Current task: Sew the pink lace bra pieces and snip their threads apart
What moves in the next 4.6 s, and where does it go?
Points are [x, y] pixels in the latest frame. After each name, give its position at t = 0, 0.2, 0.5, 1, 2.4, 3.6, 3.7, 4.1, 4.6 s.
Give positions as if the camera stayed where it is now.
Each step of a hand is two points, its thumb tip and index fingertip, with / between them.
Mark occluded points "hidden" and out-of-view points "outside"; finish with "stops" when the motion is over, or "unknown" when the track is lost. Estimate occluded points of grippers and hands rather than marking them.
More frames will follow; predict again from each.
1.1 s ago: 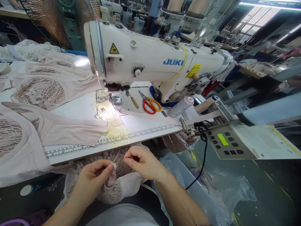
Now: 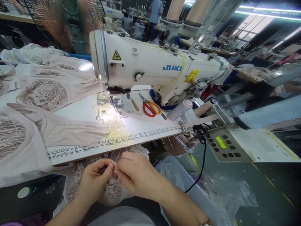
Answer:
pink lace bra: [113, 187] [110, 187] [111, 186] [115, 185] [121, 174] [116, 175] [113, 179] [106, 182] [106, 184]
red and yellow scissors: [149, 106] [149, 106] [149, 106] [149, 106] [149, 106] [146, 106] [147, 106] [155, 124] [132, 179]
left hand: [117, 165]/[116, 168] [117, 163]/[115, 163] [117, 162]/[117, 162] [117, 166]/[117, 171] [116, 159]/[115, 161] [109, 163]/[108, 162] [108, 166]/[107, 163] [103, 163]/[106, 163] [105, 163]/[110, 160]
right hand: [115, 170]/[120, 178] [114, 175]/[116, 184] [115, 172]/[116, 178] [124, 163]/[120, 164] [230, 143]/[236, 140] [143, 104]/[149, 103] [148, 109]/[152, 108] [150, 132]/[150, 131] [137, 200]/[146, 183]

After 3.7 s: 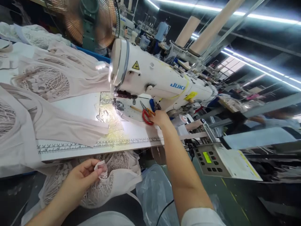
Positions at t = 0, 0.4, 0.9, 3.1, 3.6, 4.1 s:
pink lace bra: [107, 183] [101, 186] [101, 188] hidden hidden [102, 180]
red and yellow scissors: [147, 114] [154, 132] [126, 185] [137, 104] stops
pale thread spool: [180, 121] [180, 121] [180, 121] [180, 121] [180, 121] [172, 123]
left hand: [106, 168]/[102, 165] [101, 165]/[102, 165] [104, 165]/[107, 163] unknown
right hand: [148, 117]/[151, 117] [148, 139]/[148, 139] [127, 208]/[138, 190] [206, 96]/[199, 95] [266, 46]/[246, 52] [174, 122]/[173, 125]

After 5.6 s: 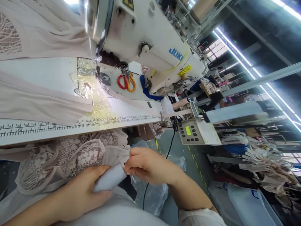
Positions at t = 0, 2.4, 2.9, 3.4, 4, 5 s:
pink lace bra: [87, 158] [87, 158] [87, 158] [87, 158] [56, 190] [72, 224]
pale thread spool: [111, 178] [134, 149] [135, 103] [147, 91] stops
right hand: [127, 171]/[125, 174] [143, 147]/[146, 149] [138, 109]/[144, 99] [148, 91]/[155, 92] [90, 169]/[91, 172] [99, 173]/[93, 176]

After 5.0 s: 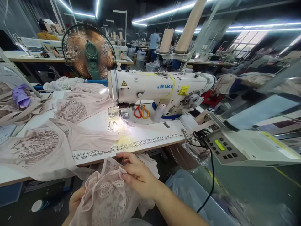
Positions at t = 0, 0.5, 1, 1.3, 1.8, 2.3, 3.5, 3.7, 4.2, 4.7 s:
pink lace bra: [108, 196] [110, 172] [114, 178] [118, 178] [120, 177] [121, 177] [120, 180] [120, 179] [123, 178] [123, 179]
right hand: [122, 176]/[121, 183] [126, 177]/[125, 186] [124, 177]/[128, 187] [123, 180]/[129, 184] [129, 176]/[133, 185] [129, 178]/[134, 182] [131, 176]/[130, 176] [131, 175]/[129, 176] [132, 175]/[131, 177] [133, 175]/[130, 178]

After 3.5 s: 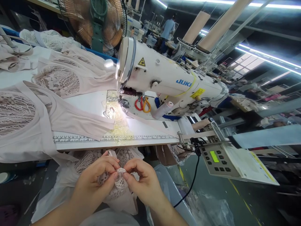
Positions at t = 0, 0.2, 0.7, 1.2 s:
left hand: [114, 171]/[115, 179] [114, 170]/[115, 178] [116, 172]/[117, 170] [117, 173]/[119, 170]

